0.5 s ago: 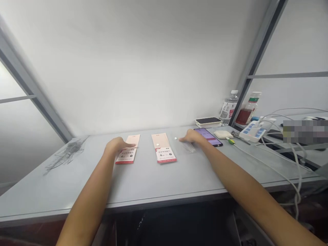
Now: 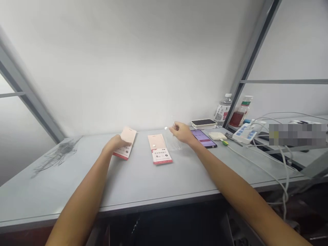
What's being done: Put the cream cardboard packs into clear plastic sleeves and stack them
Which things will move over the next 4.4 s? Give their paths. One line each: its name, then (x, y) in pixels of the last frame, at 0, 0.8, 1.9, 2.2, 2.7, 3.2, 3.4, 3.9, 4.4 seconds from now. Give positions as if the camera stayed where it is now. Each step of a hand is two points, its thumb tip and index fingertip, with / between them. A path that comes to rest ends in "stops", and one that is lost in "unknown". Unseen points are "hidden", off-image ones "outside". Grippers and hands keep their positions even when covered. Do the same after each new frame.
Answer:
cream cardboard pack with red and white label: (134, 145) (153, 135) (148, 129) (149, 129) (152, 132) (158, 137) (159, 136) (161, 137) (160, 139)
clear plastic sleeve: (174, 139) (169, 134) (168, 130) (166, 131) (163, 132) (158, 134) (161, 134) (159, 136) (160, 137)
right hand: (170, 128)/(176, 131) (167, 129)/(169, 130) (167, 125)/(160, 128) (166, 126)/(157, 130) (160, 131)/(154, 135) (161, 130)/(161, 134) (162, 128)/(160, 131) (161, 132)/(157, 134) (161, 132)/(158, 136)

